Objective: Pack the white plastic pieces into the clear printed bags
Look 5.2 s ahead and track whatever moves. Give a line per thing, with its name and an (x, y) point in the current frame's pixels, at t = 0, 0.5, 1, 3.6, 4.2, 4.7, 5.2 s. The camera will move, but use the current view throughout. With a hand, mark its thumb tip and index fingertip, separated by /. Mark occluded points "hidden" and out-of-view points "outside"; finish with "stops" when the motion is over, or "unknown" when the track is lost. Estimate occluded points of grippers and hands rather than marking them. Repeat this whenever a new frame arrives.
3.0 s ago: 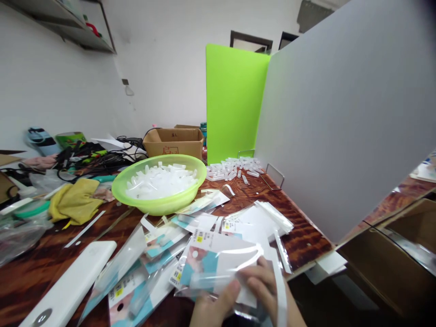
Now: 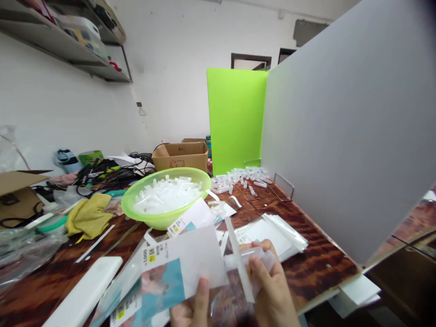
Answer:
clear printed bag: (191, 268) (195, 261) (207, 270) (78, 300) stops
clear printed bag: (269, 236) (269, 236) (269, 236) (187, 296) (183, 275) (184, 266) (169, 280)
white plastic tube: (242, 259) (229, 272) (182, 288) hidden hidden hidden hidden
white plastic tube: (266, 263) hidden hidden (261, 300) (246, 290) (234, 295) (222, 310)
left hand: (198, 271)/(188, 260) (207, 267)/(188, 253) (214, 276)/(203, 258) unknown
right hand: (252, 252)/(256, 252) (246, 270)/(242, 264) (237, 302)/(228, 283) (256, 297)/(257, 292) (243, 289)/(239, 277) (228, 297)/(226, 284) (224, 325)/(225, 309)

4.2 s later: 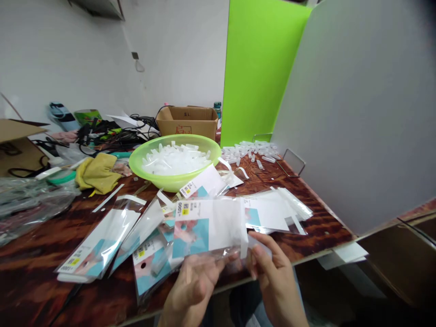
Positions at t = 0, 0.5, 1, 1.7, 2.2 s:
clear printed bag: (208, 230) (204, 220) (195, 227) (220, 238) (218, 235)
white plastic tube: (258, 246) (247, 249) (236, 259) (208, 255) (197, 245)
left hand: (204, 278)/(218, 257) (230, 236)/(218, 213) (219, 242)/(197, 215) (219, 251)/(221, 238) (218, 247)/(221, 234)
right hand: (256, 245)/(249, 236) (243, 250)/(239, 240) (239, 270)/(239, 259) (227, 273)/(224, 262) (249, 267)/(234, 253)

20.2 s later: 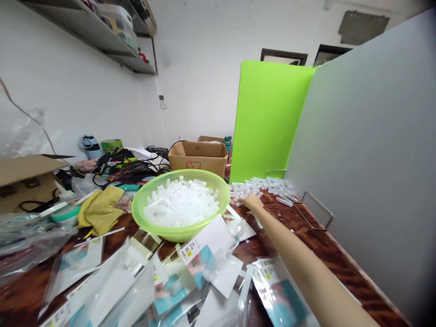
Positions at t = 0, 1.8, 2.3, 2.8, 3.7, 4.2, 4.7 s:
clear printed bag: (286, 295) outside (238, 315) (233, 293) outside stops
clear printed bag: hidden (344, 315) (344, 315) (344, 315) outside outside outside
white plastic tube: hidden hidden hidden (224, 306) outside hidden hidden

